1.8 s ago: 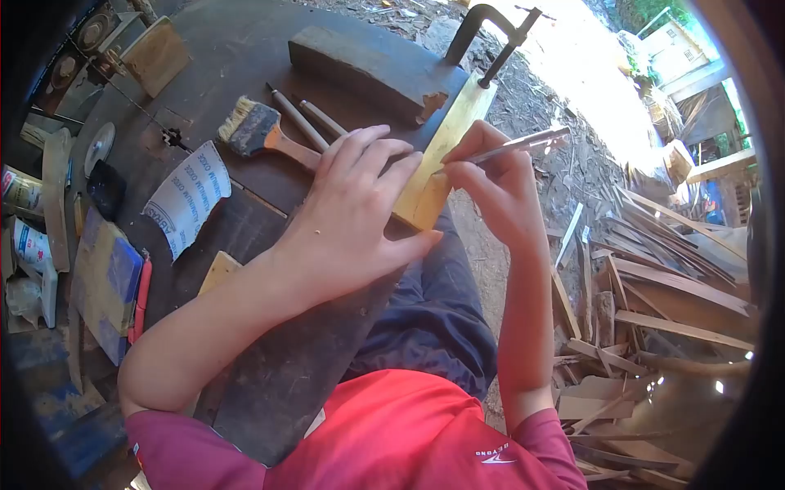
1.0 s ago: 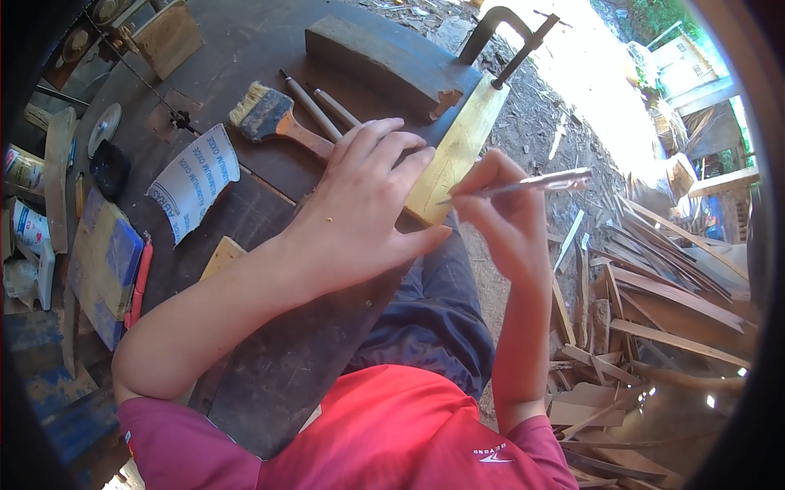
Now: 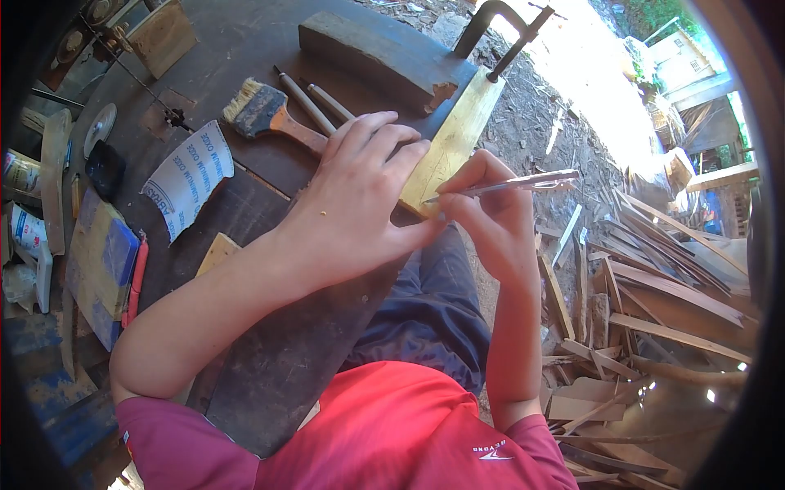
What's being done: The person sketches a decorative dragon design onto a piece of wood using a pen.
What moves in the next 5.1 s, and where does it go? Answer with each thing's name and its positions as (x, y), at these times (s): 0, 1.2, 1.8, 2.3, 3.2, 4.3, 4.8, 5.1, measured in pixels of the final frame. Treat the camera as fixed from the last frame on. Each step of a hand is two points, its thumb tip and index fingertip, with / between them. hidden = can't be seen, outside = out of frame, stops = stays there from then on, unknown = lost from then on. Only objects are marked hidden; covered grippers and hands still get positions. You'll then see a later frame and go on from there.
clear silver ballpoint pen: (502, 186) (506, 178) (504, 182) (501, 185) (508, 169) (510, 160) stops
right hand: (443, 200)/(443, 194) (452, 191)/(450, 186) (448, 197)/(448, 190) (439, 202)/(443, 194) (454, 186)/(453, 180) (459, 174)/(454, 167) stops

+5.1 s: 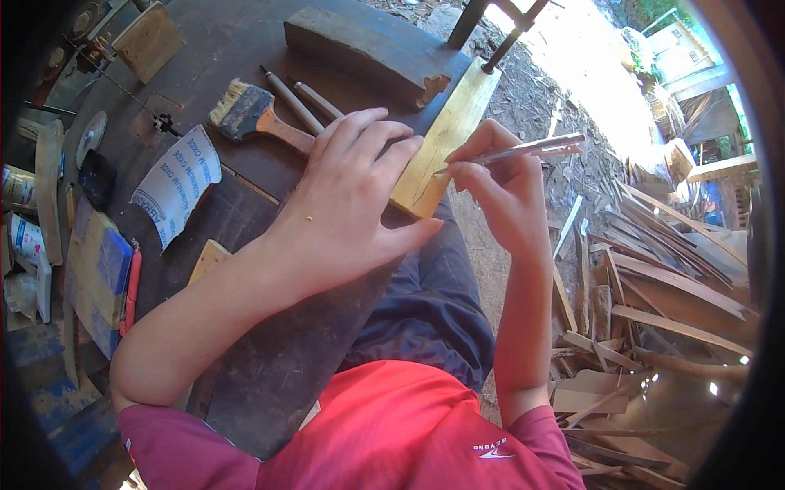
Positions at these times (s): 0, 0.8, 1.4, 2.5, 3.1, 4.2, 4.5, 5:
clear silver ballpoint pen: (509, 153) (511, 148) (512, 141) (515, 135) (518, 130) (512, 117) (512, 113) (513, 106)
right hand: (456, 167)/(452, 160) (457, 160)/(454, 155) (462, 154)/(456, 150) (465, 146)/(460, 141) (467, 140)/(463, 135) (465, 131)/(458, 125) (466, 126)/(459, 122) (468, 117)/(463, 115)

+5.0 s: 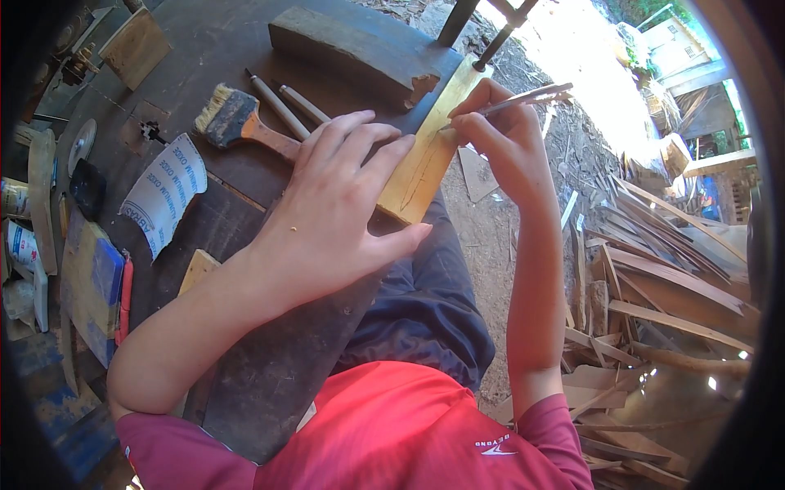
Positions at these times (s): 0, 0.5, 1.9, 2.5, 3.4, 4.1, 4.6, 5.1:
clear silver ballpoint pen: (505, 105) (507, 98) (515, 83) (507, 108) (505, 104) (512, 87) (513, 82) (518, 77)
right hand: (458, 117)/(453, 115) (463, 109)/(456, 107) (477, 89)/(470, 92) (463, 125)/(454, 124) (463, 121)/(457, 121) (473, 100)/(466, 104) (479, 94)/(474, 101) (483, 85)/(478, 93)

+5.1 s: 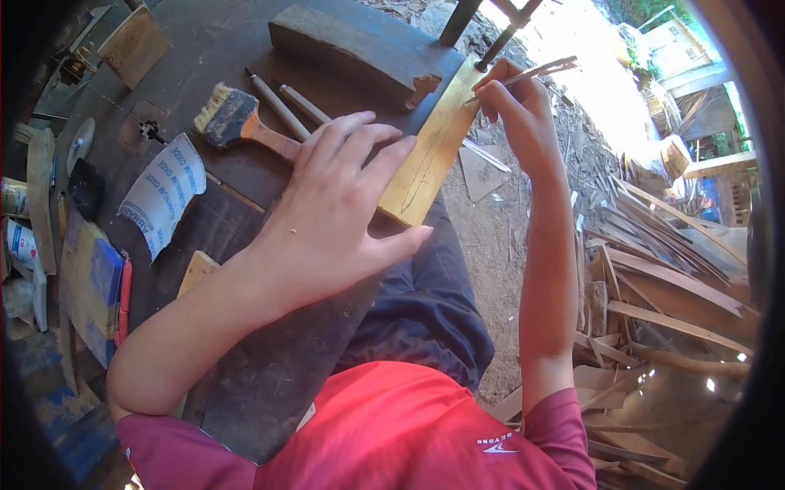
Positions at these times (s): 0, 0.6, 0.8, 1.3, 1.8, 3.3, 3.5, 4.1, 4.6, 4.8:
clear silver ballpoint pen: (520, 78) (522, 74) (523, 74) (516, 78) (512, 77) (517, 68) (535, 75) (532, 87) (524, 77) (519, 77)
right hand: (484, 86)/(479, 94) (487, 80)/(485, 90) (487, 79)/(486, 89) (477, 89)/(473, 96) (472, 89)/(471, 98) (480, 75)/(480, 87) (497, 73)/(491, 79) (486, 83)/(485, 80) (481, 88)/(479, 87) (480, 89)/(479, 88)

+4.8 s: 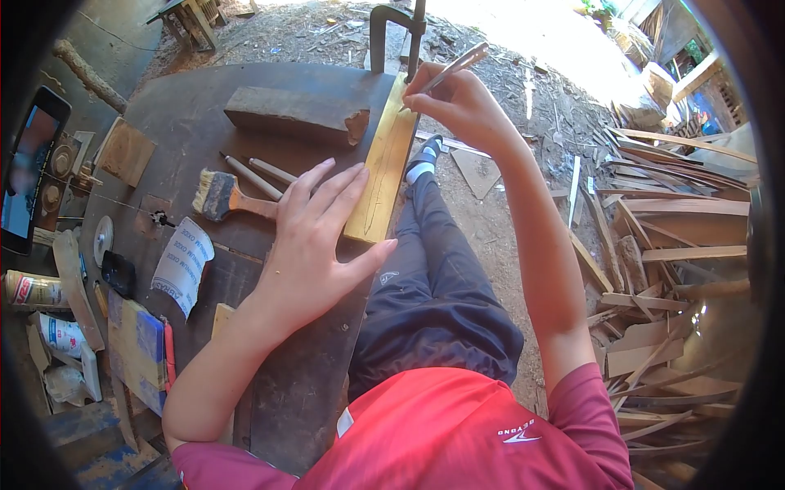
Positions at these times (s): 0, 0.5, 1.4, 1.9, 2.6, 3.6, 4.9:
clear silver ballpoint pen: (443, 76) (441, 74) (442, 74) (469, 71) (421, 209) stops
right hand: (410, 102)/(413, 100) (409, 101)/(411, 98) (415, 97)/(417, 100) (435, 83)/(430, 88) (390, 198)/(407, 187) (388, 194)/(404, 184) (392, 182)/(402, 175)

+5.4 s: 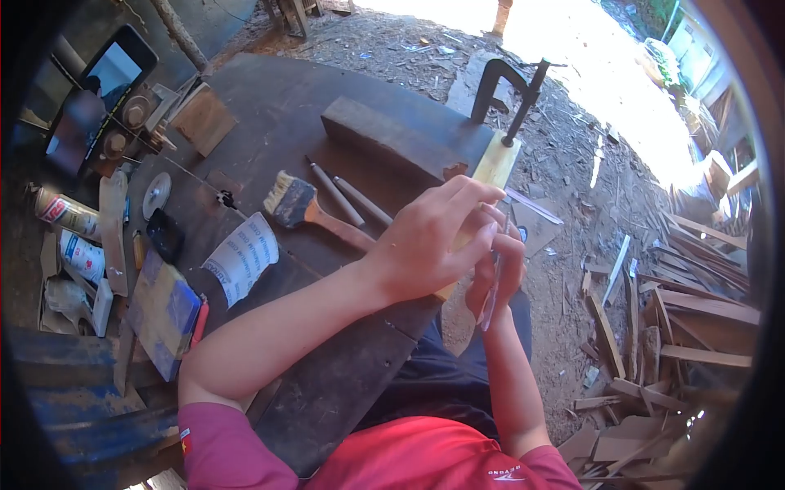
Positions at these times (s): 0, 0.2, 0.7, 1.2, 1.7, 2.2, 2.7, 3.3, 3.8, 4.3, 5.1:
clear silver ballpoint pen: (498, 267) (497, 273) (498, 271) (496, 273) (494, 272) (570, 195) (546, 151) stops
left hand: (481, 228)/(495, 194) (485, 230)/(501, 197) (484, 230)/(499, 198) (486, 230)/(500, 200) (486, 230)/(500, 201) (489, 235)/(499, 212) stops
right hand: (470, 235)/(481, 238) (472, 239)/(482, 239) (468, 241)/(479, 238) (463, 245)/(477, 238) (461, 247)/(475, 239) (553, 165)/(539, 155) (505, 157)/(502, 153) (504, 160)/(504, 162) (502, 159)/(502, 159) (501, 157)/(502, 156) (502, 153)/(503, 151)

